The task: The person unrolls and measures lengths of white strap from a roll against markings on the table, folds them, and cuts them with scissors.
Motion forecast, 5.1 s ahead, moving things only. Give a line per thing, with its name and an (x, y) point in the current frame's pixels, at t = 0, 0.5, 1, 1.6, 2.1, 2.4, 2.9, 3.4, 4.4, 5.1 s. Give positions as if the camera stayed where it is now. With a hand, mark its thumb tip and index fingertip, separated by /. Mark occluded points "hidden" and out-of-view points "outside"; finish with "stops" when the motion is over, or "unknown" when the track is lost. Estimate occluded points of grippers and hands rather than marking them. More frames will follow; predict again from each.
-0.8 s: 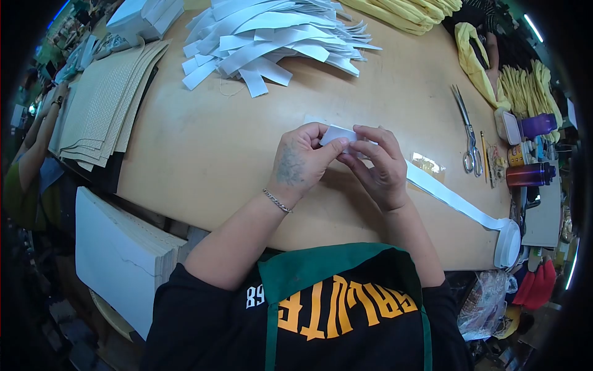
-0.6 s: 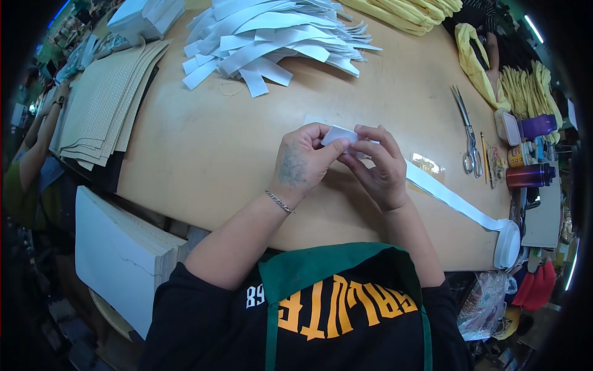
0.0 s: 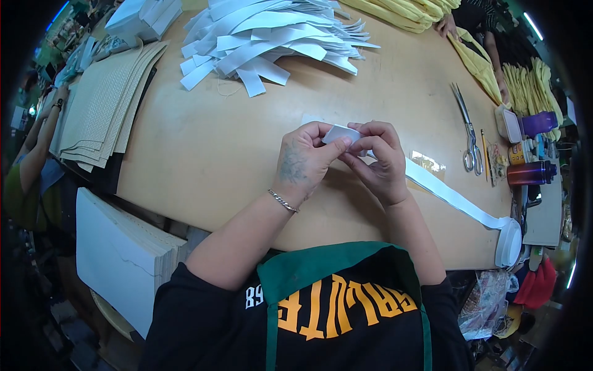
long white strap from a roll: (422, 177) (423, 175) (427, 176) (426, 172) (439, 168) (427, 166) (420, 167) (423, 167) (426, 164) (416, 157)
left hand: (345, 140)/(341, 134) (347, 145)/(343, 138) (349, 145)/(349, 144) (314, 111)/(316, 122) (339, 124)/(337, 133) (329, 122)/(332, 132) (308, 115)/(306, 120) (329, 148)/(323, 121) (331, 139)/(331, 127) (301, 123)/(299, 109)
right hand: (339, 155)/(354, 150) (351, 141)/(350, 135) (355, 139)/(353, 138) (430, 190)/(433, 165) (449, 178)/(461, 157) (343, 156)/(352, 141) (344, 146)/(345, 138) (349, 149)/(349, 143) (479, 195)/(484, 170) (342, 152)/(340, 142)

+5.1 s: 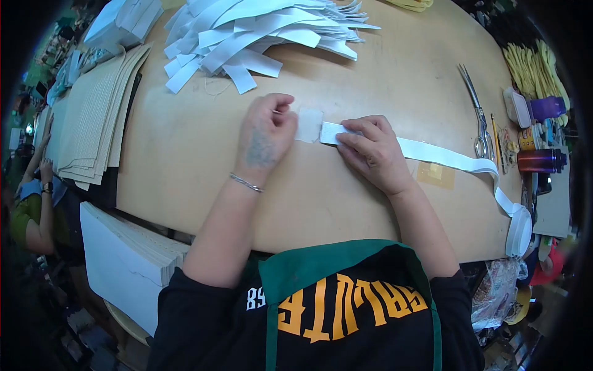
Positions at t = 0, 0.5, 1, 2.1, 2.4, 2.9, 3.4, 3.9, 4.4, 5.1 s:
long white strap from a roll: (426, 152) (419, 150) (418, 149) (418, 150) (418, 149) (421, 150) (451, 161) (443, 162) (442, 172) (444, 167)
left hand: (298, 118)/(295, 103) (311, 140)/(307, 130) (314, 138)/(310, 133) (314, 138)/(315, 133) (312, 137)/(314, 132) (313, 138)/(315, 132) (332, 144)/(337, 141) (327, 142)/(340, 140) stops
right hand: (345, 147)/(343, 137) (341, 142)/(337, 133) (338, 144)/(330, 130) (339, 144)/(327, 129) (338, 145)/(326, 127) (336, 143)/(334, 128) (362, 154)/(367, 145) (425, 174)/(431, 154) (440, 187)/(448, 166) (431, 181)/(440, 163)

